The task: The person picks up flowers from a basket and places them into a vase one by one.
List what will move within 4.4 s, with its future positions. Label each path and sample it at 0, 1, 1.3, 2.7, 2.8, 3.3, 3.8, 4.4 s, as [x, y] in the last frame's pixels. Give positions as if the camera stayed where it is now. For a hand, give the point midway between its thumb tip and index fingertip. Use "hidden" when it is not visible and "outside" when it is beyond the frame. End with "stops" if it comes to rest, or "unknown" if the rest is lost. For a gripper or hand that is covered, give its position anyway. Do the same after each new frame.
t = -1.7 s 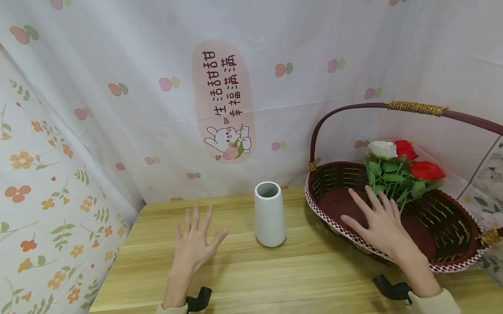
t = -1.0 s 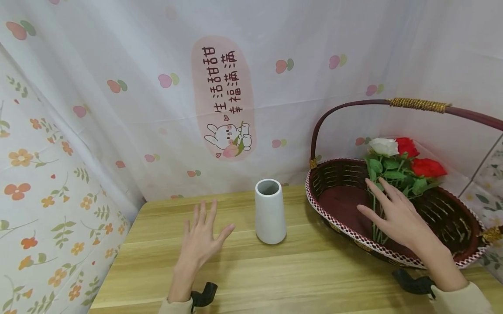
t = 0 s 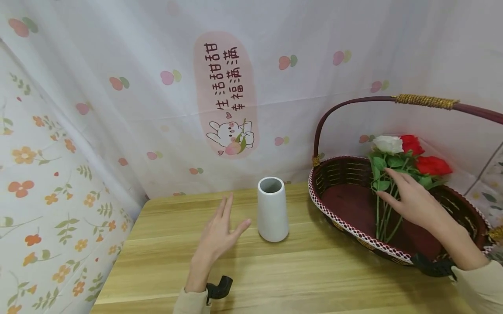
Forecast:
white rose: [382, 176] [380, 179] [380, 180] [367, 181] [366, 181] [366, 178] [370, 169] [374, 157]
left hand: [243, 207] [257, 205] [259, 206] [272, 203] stops
right hand: [384, 180] [386, 175] [384, 178] [376, 194] [375, 194] [372, 186] [375, 176] [377, 161]

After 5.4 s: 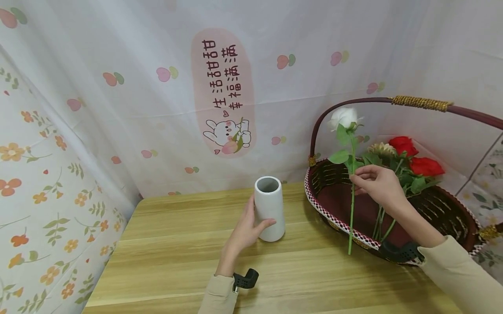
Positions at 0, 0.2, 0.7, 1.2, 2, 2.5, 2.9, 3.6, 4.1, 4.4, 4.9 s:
white rose: [354, 166] [344, 169] [322, 153] [298, 129] [263, 93] [251, 105] [246, 126] [249, 148] [251, 160] [251, 164] [249, 165]
right hand: [355, 176] [347, 180] [327, 165] [305, 140] [271, 113] [257, 124] [255, 140] [258, 162] [261, 174] [261, 179] [261, 182]

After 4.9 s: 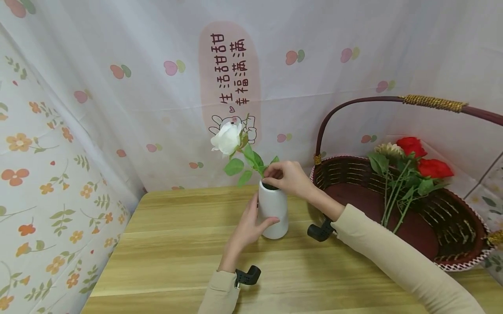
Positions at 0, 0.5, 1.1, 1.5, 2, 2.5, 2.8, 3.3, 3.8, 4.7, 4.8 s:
right hand: [266, 180] [267, 179] [273, 177] [281, 177] [310, 179] [348, 168] [371, 160] [398, 161] [405, 173] [402, 185] [401, 184]

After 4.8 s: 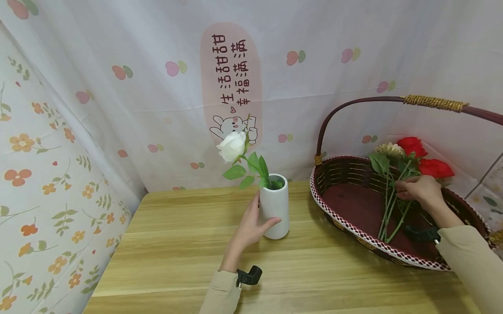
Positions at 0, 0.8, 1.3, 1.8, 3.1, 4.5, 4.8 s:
small red rose: [401, 177] [399, 175] [400, 163] [403, 152] [364, 152] [323, 124] [316, 117]
right hand: [402, 184] [402, 178] [401, 166] [404, 155] [366, 158] [327, 132] [320, 124]

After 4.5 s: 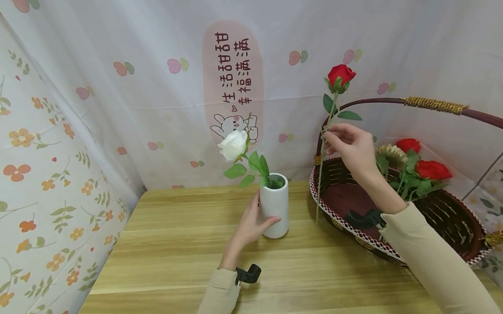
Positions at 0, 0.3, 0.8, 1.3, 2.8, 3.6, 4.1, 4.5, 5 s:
small red rose: [328, 124] [321, 116] [310, 103] [307, 96] [279, 137] [273, 152] [271, 157] stops
right hand: [329, 133] [322, 124] [312, 109] [306, 101] [281, 145] [276, 164] [275, 170] [276, 173] [281, 172]

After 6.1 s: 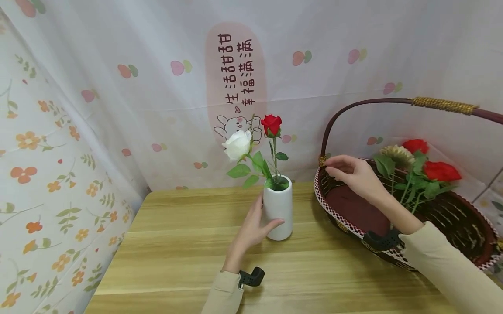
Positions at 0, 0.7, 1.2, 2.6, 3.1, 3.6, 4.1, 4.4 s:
cream chrysanthemum: [393, 177] [393, 177] [393, 177] [395, 180] [397, 177] [399, 171] [405, 155] [406, 152]
right hand: [329, 168] [371, 161] [391, 167] [399, 187] [399, 185] [399, 177] [402, 160] [406, 154]

